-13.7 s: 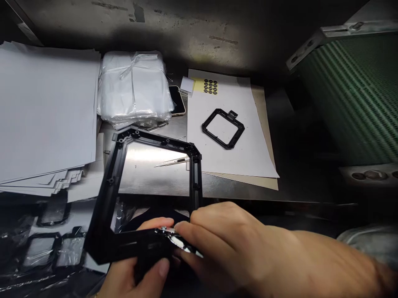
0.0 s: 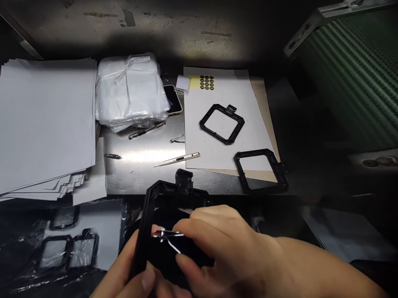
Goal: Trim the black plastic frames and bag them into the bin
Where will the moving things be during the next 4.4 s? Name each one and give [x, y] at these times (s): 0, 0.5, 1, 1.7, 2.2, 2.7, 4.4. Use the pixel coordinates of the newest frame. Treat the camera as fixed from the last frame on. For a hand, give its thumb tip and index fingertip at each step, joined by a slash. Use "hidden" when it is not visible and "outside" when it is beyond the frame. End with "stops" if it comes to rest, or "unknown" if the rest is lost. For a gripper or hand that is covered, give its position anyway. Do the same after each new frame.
black plastic frame: hidden hidden [118, 194] [110, 193] [110, 193] [111, 193] [92, 288]
metal nail clipper: [169, 238] [162, 239] [209, 157] hidden hidden hidden [184, 187]
clear plastic bag: hidden hidden hidden hidden [135, 108] [113, 149] [110, 224]
right hand: [179, 258]/[177, 246] [176, 254]/[172, 248] [201, 159]/[201, 153] [121, 133]/[123, 129] [125, 99]/[131, 103] [87, 212]/[104, 207] [120, 268]/[131, 266]

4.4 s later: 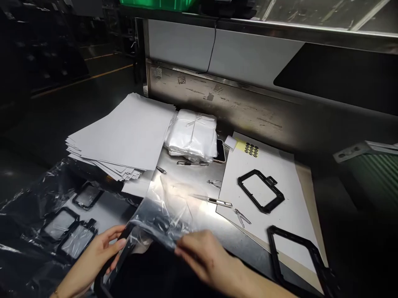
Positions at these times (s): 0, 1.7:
black plastic frame: [127, 261] [115, 246]
clear plastic bag: [163, 217] [118, 241]
left hand: [129, 234]/[130, 226] [97, 244]/[102, 238]
right hand: [177, 250]/[176, 257] [121, 217]/[121, 225]

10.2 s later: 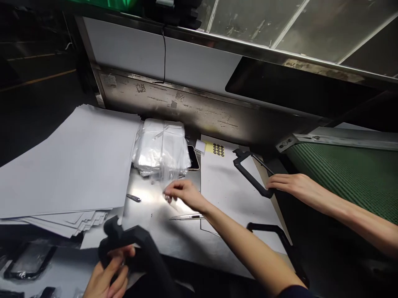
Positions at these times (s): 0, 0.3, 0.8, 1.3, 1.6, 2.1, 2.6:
black plastic frame: [140, 265] [170, 281] outside outside outside outside outside
clear plastic bag: [163, 172] [162, 217] outside outside [94, 295] outside outside
left hand: [127, 246]/[134, 243] [150, 251]/[148, 261] outside unknown
right hand: [163, 189]/[164, 196] [148, 272]/[156, 267] outside [117, 250]/[127, 253] outside outside outside

